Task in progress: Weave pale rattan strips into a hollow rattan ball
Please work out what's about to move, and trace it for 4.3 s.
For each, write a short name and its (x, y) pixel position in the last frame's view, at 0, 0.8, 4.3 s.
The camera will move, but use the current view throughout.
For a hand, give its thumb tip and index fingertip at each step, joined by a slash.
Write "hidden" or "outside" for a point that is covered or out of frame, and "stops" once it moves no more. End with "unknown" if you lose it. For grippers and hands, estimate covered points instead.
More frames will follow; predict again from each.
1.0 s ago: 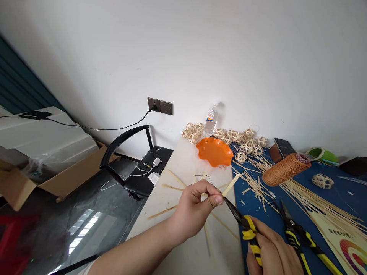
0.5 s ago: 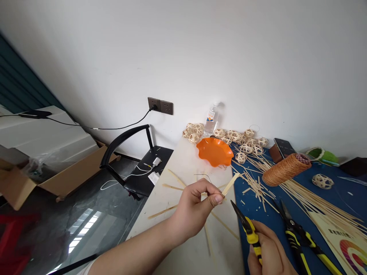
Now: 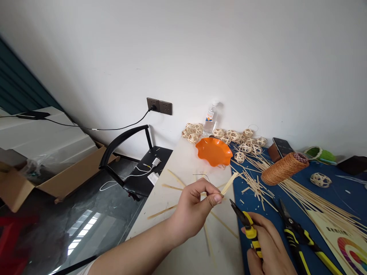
yellow-black needle-nose pliers: (247, 225) (246, 218) hidden
looped pale rattan strip: (229, 184) (230, 189) (236, 199)
left hand: (224, 194)/(218, 202) (223, 197)/(220, 204) (228, 209)/(228, 217)
right hand: (258, 245)/(243, 225) (254, 234)/(247, 222) unknown

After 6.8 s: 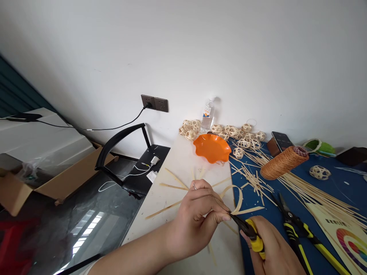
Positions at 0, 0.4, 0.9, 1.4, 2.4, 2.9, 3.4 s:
yellow-black needle-nose pliers: (251, 233) (249, 233) (245, 233) (244, 221) (251, 223) stops
looped pale rattan strip: (236, 199) (236, 199) (232, 200) (232, 192) (233, 190) (234, 193) (235, 193)
left hand: (231, 213)/(229, 220) (240, 220)/(235, 214) (232, 216)/(226, 220) (229, 203)/(230, 206) (230, 207)/(230, 210) (234, 213)/(229, 212) (236, 216)/(231, 213)
right hand: (253, 238)/(247, 221) (242, 229)/(241, 224) (233, 226)/(237, 230) (247, 226)/(238, 208) (262, 236)/(249, 208) (265, 237)/(249, 209) (265, 234)/(249, 211)

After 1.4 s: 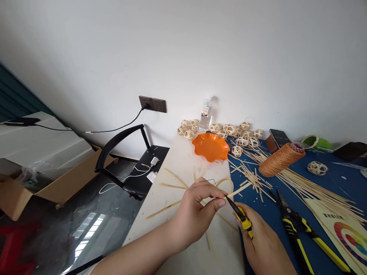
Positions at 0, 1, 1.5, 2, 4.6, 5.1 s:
yellow-black needle-nose pliers: (243, 218) (251, 219) (252, 221) (251, 220) hidden (293, 211)
looped pale rattan strip: (231, 189) (230, 187) (232, 190) (232, 190) (223, 184) (236, 202)
left hand: (227, 200)/(228, 203) (228, 204)/(228, 206) (232, 210)/(227, 209) (234, 213)/(229, 210) (211, 182)/(217, 187) (222, 203)/(237, 204)
right hand: (247, 222)/(237, 205) (260, 232)/(248, 204) (263, 233)/(248, 206) (263, 230)/(248, 208) unknown

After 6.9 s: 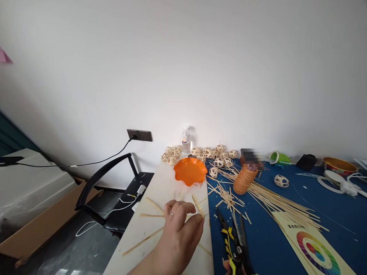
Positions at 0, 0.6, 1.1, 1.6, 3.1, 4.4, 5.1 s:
black-yellow snips: hidden hidden (220, 231) (219, 218) (255, 240) hidden hidden
looped pale rattan strip: (197, 205) (208, 204) (215, 194) hidden (196, 200) (192, 177) (193, 175)
left hand: (195, 220)/(201, 222) (208, 216)/(211, 220) (214, 203)/(215, 207) (219, 195)/(218, 197) (197, 203)/(196, 209) (201, 224)/(205, 219) (199, 222)/(203, 216)

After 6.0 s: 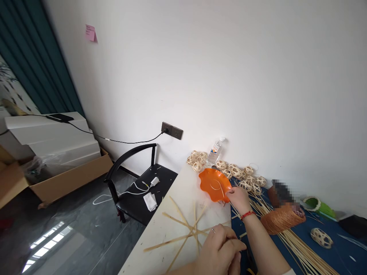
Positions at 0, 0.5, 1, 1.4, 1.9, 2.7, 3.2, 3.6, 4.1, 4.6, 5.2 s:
looped pale rattan strip: (217, 186) (216, 186) (224, 187) (224, 188) (221, 185) (223, 186) (231, 196) (241, 223) (238, 228) (240, 224) (240, 224)
left hand: (236, 254)/(246, 247) (236, 251)/(246, 248) (237, 255)/(248, 252) (235, 254)/(248, 252) (234, 254)/(247, 253) (237, 259)/(249, 255) (234, 256)/(248, 251) (217, 221)/(221, 220) (175, 230)/(178, 224) (155, 237)/(155, 238) (152, 248)/(152, 251)
right hand: (226, 189)/(229, 185) (222, 189)/(224, 186) (232, 194)/(236, 197) (235, 195)/(238, 192) (229, 192)/(232, 193) (233, 196)/(233, 200) (244, 209)/(244, 215) (256, 239)/(253, 246) (253, 241)/(251, 248) (256, 236)/(260, 233) (226, 264)/(226, 254)

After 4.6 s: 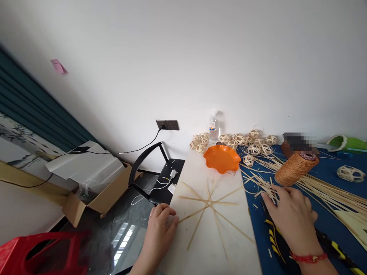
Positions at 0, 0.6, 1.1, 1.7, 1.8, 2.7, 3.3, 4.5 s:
left hand: (174, 216)/(175, 217) (175, 224)/(175, 226) (176, 201)/(179, 195) (175, 200)/(178, 199) (175, 199)/(177, 200) (191, 194)/(191, 189) (199, 194)/(203, 193) (209, 190)/(211, 185)
right hand: (267, 192)/(272, 188) (239, 221)/(239, 214) (227, 235)/(222, 236) (222, 225)/(213, 213) (219, 222)/(209, 210) (214, 217)/(205, 207) stops

